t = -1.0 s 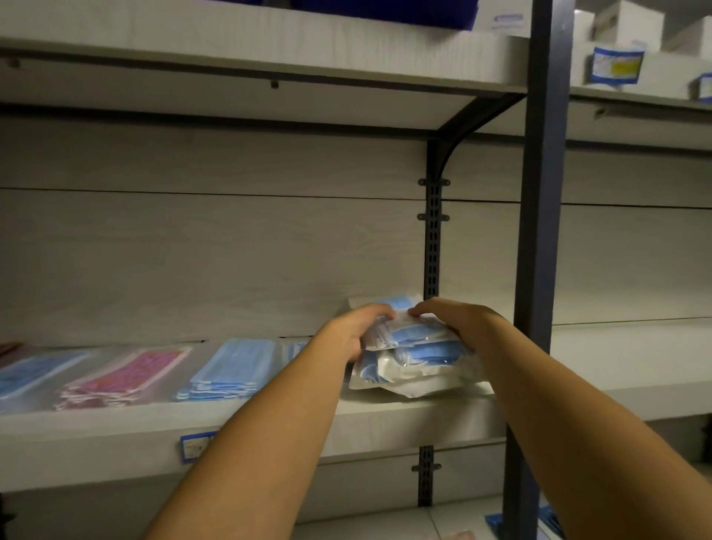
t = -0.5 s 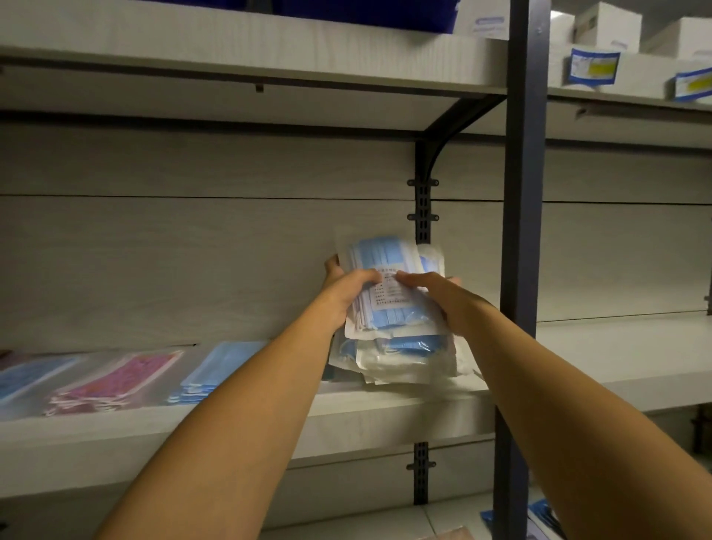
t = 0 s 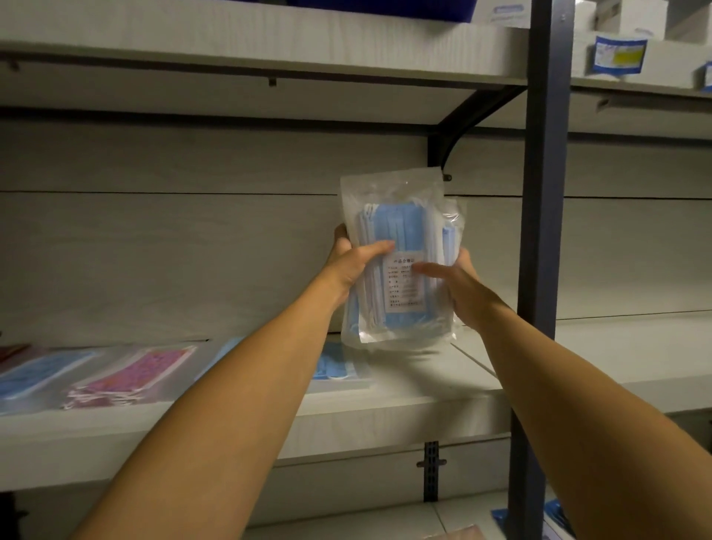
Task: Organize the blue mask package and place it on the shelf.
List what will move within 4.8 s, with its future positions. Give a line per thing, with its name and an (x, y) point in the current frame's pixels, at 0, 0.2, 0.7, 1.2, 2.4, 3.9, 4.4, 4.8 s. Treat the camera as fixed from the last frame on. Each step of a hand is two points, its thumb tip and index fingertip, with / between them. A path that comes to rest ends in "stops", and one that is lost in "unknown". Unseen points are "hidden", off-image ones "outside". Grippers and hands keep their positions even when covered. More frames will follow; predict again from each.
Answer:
stack of blue mask packages: (400, 263) (395, 300) (400, 297) (401, 297) (405, 292) (418, 343) (412, 344) (395, 345)
left hand: (394, 247)/(366, 234) (393, 263)/(376, 266) (403, 305)/(395, 288) (411, 292)/(398, 286) (413, 289)/(387, 276) (397, 312)/(389, 325) (395, 316)/(389, 331) (378, 312)/(376, 325)
right hand: (405, 271)/(427, 245) (397, 283)/(425, 261) (399, 288)/(404, 274) (404, 306)/(419, 273) (408, 295)/(409, 276) (402, 307)/(425, 323) (402, 305)/(429, 319) (381, 307)/(409, 325)

